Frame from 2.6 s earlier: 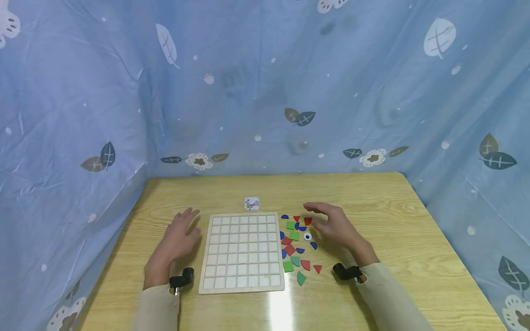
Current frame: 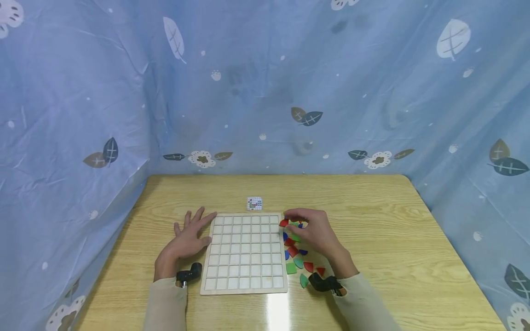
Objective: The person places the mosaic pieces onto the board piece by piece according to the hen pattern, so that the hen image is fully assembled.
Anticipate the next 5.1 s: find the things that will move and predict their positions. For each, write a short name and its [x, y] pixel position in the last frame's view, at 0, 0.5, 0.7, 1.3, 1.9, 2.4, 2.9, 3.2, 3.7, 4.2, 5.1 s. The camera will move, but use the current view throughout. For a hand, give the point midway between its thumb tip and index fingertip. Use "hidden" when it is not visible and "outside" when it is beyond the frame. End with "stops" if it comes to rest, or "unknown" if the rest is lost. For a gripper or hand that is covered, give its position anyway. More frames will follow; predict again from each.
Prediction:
red quarter-circle piece: [284, 223] [251, 219] [241, 221] [228, 228] stops
right hand: [287, 223] [252, 218] [242, 220] [227, 226] [224, 226] [226, 226] [264, 233] [295, 233] [308, 235] [309, 237] [305, 240]

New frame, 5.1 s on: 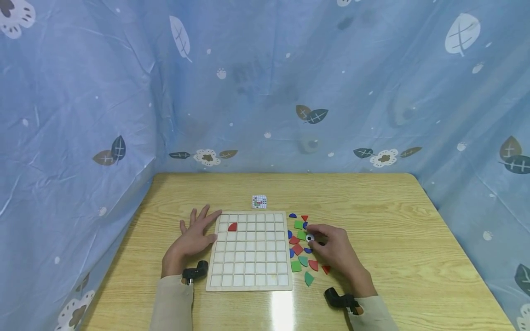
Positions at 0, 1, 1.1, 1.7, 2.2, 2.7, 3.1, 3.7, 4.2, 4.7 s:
white eye piece: [310, 238] [296, 231] [289, 231] [248, 229] [233, 234] stops
right hand: [309, 238] [298, 232] [291, 230] [249, 228] [230, 234] [227, 235] [226, 237] [254, 241] [304, 248] [325, 268]

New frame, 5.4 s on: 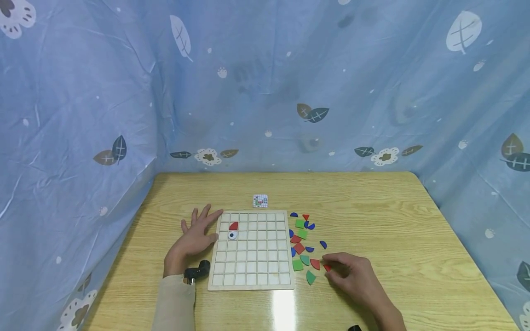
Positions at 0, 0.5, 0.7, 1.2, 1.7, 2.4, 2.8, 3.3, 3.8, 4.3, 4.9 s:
red triangle piece: [327, 268] [328, 266] [325, 259] [282, 239] [240, 233] [224, 234] stops
right hand: [327, 269] [329, 268] [328, 261] [285, 241] [240, 233] [221, 235] [220, 235] [219, 236] [228, 238] [277, 242] [311, 237]

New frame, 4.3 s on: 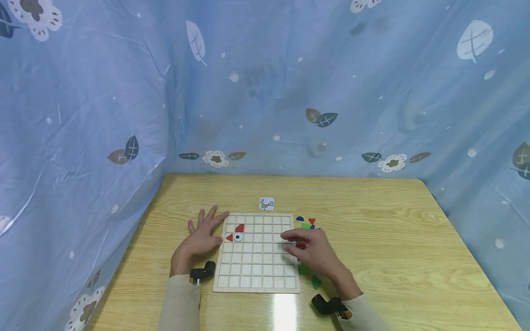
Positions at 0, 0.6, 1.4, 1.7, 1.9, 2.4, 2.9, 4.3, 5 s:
green square piece: [308, 237] [308, 237] [308, 237] [309, 237] [307, 238] [281, 240] [250, 244] [236, 246] [237, 246]
right hand: [284, 244] [317, 241] [311, 239] [312, 238] [310, 240] [285, 240] [253, 243] [236, 249] [279, 250]

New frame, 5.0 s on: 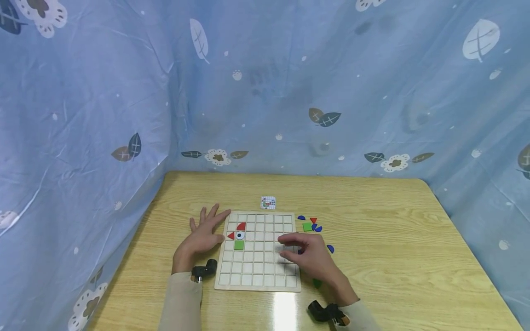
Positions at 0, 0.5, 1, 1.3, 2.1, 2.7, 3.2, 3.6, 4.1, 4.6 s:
green square piece: [307, 227] [307, 227] [307, 227] [307, 225] [306, 226] [277, 242] [249, 252] [240, 254] stops
right hand: [281, 249] [320, 240] [313, 234] [313, 227] [309, 227] [280, 242] [251, 251] [240, 254] stops

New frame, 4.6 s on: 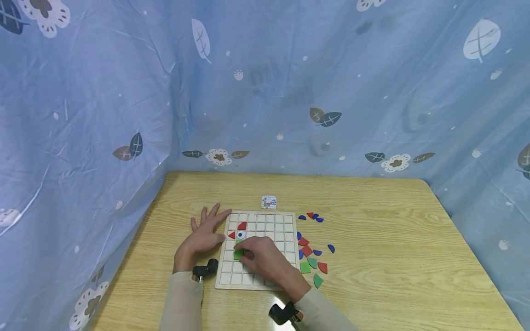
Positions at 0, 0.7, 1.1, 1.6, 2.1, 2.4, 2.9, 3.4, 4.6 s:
teal-green quarter-circle piece: [318, 280] [318, 280] [318, 280] [318, 279] [318, 281] [320, 281] [313, 278] [280, 273] [238, 265]
right hand: [237, 256] [288, 271] [321, 278] [316, 283] [315, 283] [317, 285] [315, 281] [282, 275] [234, 268]

